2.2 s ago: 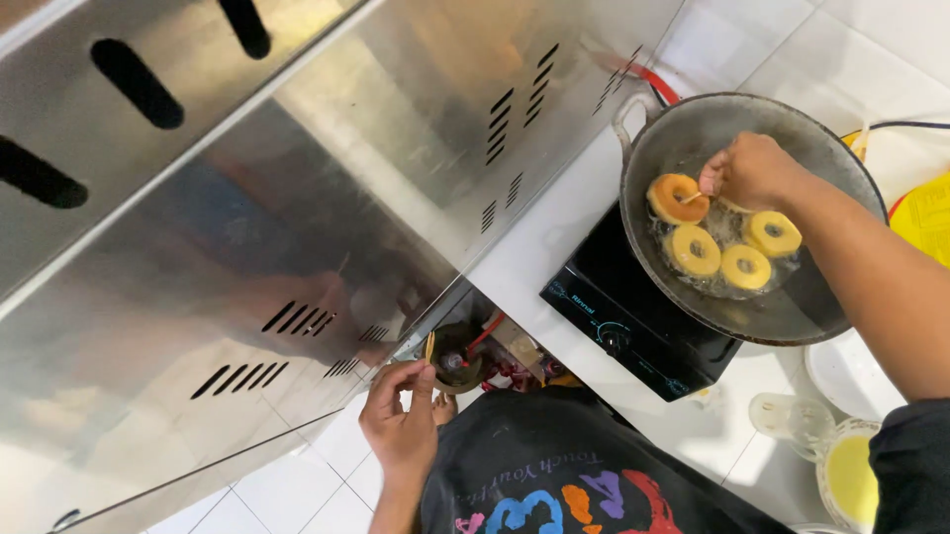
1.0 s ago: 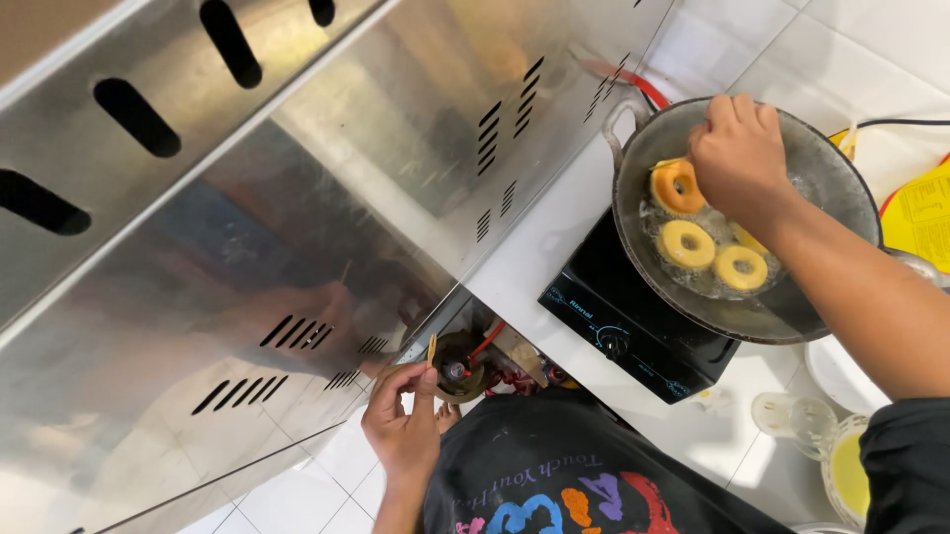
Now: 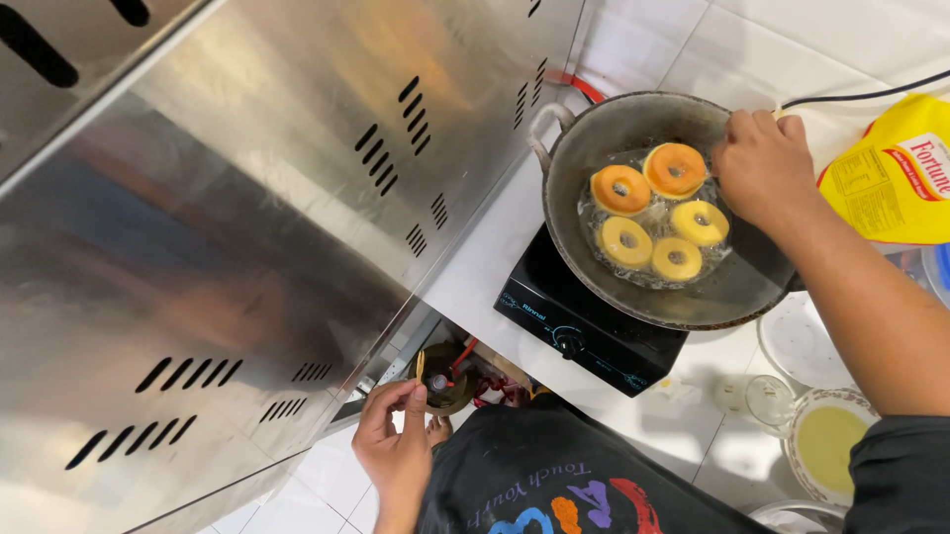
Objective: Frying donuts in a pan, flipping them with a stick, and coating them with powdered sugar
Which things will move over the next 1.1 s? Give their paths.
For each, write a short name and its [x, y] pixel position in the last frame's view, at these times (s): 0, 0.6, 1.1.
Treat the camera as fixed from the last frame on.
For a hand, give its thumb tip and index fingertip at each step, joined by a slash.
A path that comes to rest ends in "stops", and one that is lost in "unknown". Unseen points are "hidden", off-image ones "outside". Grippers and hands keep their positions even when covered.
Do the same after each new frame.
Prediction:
wooden stick: [420, 366] [431, 366] [413, 415]
left hand: [418, 387]/[418, 385] [429, 385]/[429, 382] [403, 437]/[403, 434]
right hand: [726, 159]/[729, 166] [818, 145]/[825, 148] [815, 476]/[808, 461]

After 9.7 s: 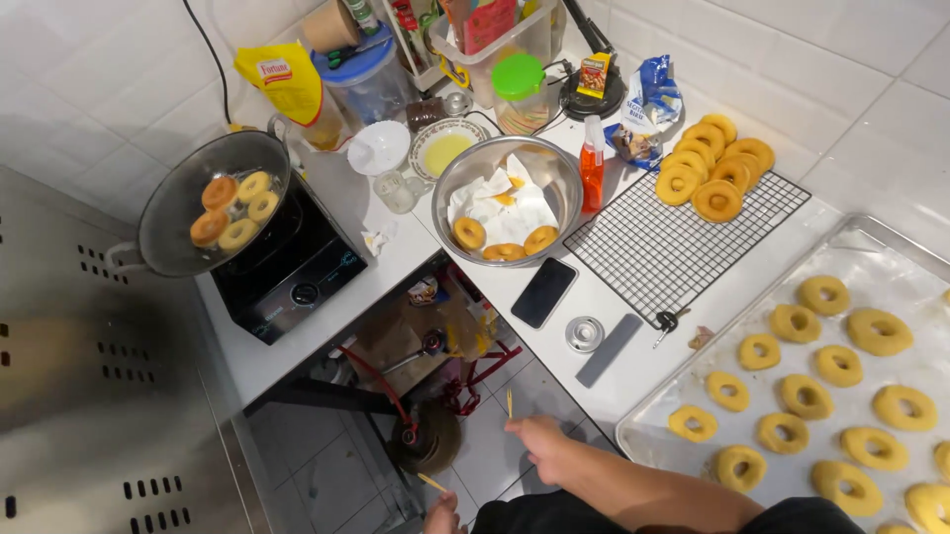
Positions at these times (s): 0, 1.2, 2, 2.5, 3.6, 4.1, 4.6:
wooden stick: [509, 403] [520, 400] [468, 353] [369, 249] [286, 211] [296, 204] [318, 215]
wooden stick: [433, 484] [438, 411] [253, 382] [129, 334] [151, 310] [137, 301] [139, 282]
left hand: [448, 479]/[448, 486] [447, 416]/[456, 420] [279, 381]/[277, 384] [134, 333]/[142, 331] [154, 314]/[158, 315] [128, 308]/[134, 305] [145, 293]/[149, 293]
right hand: [504, 426]/[515, 426] [524, 418]/[526, 419] [475, 367]/[473, 377] [371, 274]/[362, 283] [302, 210]/[308, 211] [312, 201]/[314, 207] [334, 209]/[337, 212]

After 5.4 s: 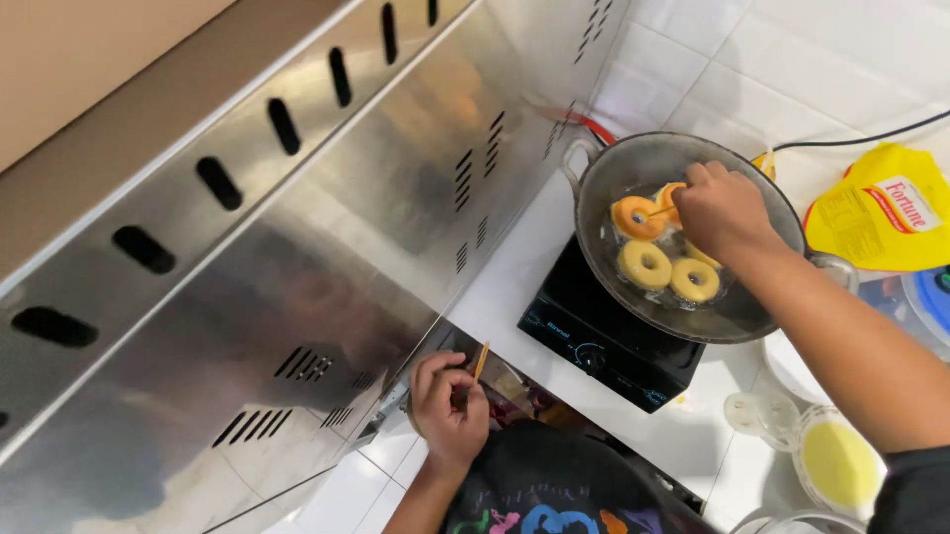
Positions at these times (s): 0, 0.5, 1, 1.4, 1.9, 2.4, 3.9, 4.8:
wooden stick: [662, 212] [646, 217] [631, 217] [631, 205] hidden hidden [691, 220] [711, 228]
wooden stick: [481, 360] [456, 379] [484, 376] [478, 376] [482, 371] [481, 372] [491, 372] [496, 372]
golden-brown donut: [638, 217] [635, 219] [617, 221] [614, 212] [621, 210] [636, 213] stops
golden-brown donut: [671, 199] [671, 199] [671, 199] [671, 199] [671, 199] [671, 199] [680, 225] [682, 206]
left hand: [467, 386]/[471, 390] [445, 408]/[450, 409] [469, 403]/[474, 406] [466, 402]/[468, 403] [468, 395]/[471, 398] [469, 395]/[474, 399] [482, 398]/[485, 399] [485, 397]/[490, 400]
right hand: [698, 206]/[697, 211] [661, 204]/[653, 212] [651, 208]/[641, 221] [655, 201]/[642, 211] [655, 186]/[655, 202] [710, 189]/[710, 203] [708, 208]/[698, 219] [731, 218]/[723, 222]

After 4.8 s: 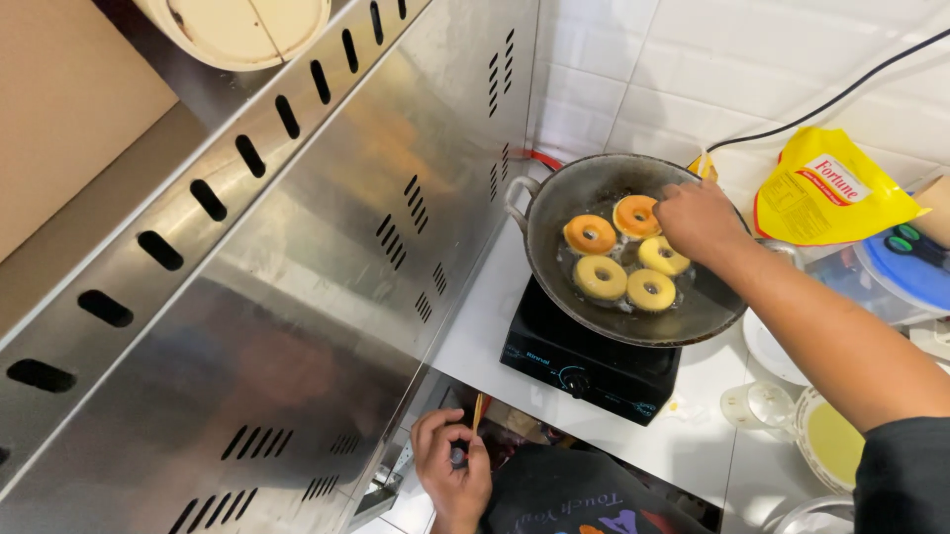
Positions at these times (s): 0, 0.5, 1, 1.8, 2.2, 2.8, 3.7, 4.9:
wooden stick: [665, 234] [675, 237] [672, 248] [677, 253] [667, 243] [758, 237] [898, 361] outside
wooden stick: [477, 412] [478, 407] [481, 406] [479, 410] [485, 407] [483, 387] [522, 282] [521, 281]
left hand: [470, 440]/[474, 441] [472, 431]/[476, 434] [474, 428]/[479, 430] [472, 431]/[477, 432] [477, 428]/[482, 430] [480, 400]/[481, 393] [515, 308]/[513, 309] [504, 299]/[504, 304]
right hand: [681, 222]/[675, 227] [701, 223]/[700, 230] [691, 234]/[695, 240] [687, 238]/[693, 245] [687, 234]/[692, 238] [794, 267]/[796, 265] [883, 391]/[884, 384] outside

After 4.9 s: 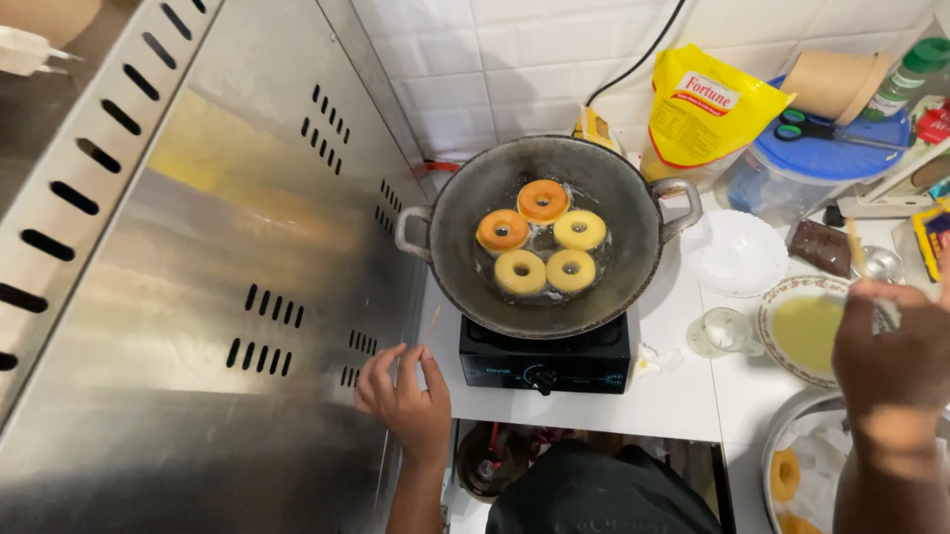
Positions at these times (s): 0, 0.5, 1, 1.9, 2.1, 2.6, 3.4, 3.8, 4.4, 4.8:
wooden stick: [857, 249] hidden hidden [752, 297] [755, 308] [720, 301] [664, 288] [579, 259] [531, 239] [506, 229]
wooden stick: [432, 325] [430, 331] [449, 340] [484, 358] [483, 360] [436, 354] [437, 377] [456, 415] [451, 457] [444, 472]
left hand: [420, 350]/[423, 354] [421, 352]/[419, 351] [456, 367]/[453, 368] [467, 378]/[464, 380] [467, 380]/[466, 384] [421, 380]/[423, 381] [424, 403]/[426, 405] [442, 437]/[440, 438] [441, 476]/[439, 477] [436, 493]/[433, 492]
right hand: [874, 286]/[882, 305] [904, 326]/[900, 334] [752, 348]/[748, 352] [783, 332]/[784, 328] [778, 338]/[777, 331] [899, 339]/[906, 329] [696, 294]/[699, 302] [599, 250]/[605, 260] [556, 214]/[560, 237] [539, 208]/[536, 215]

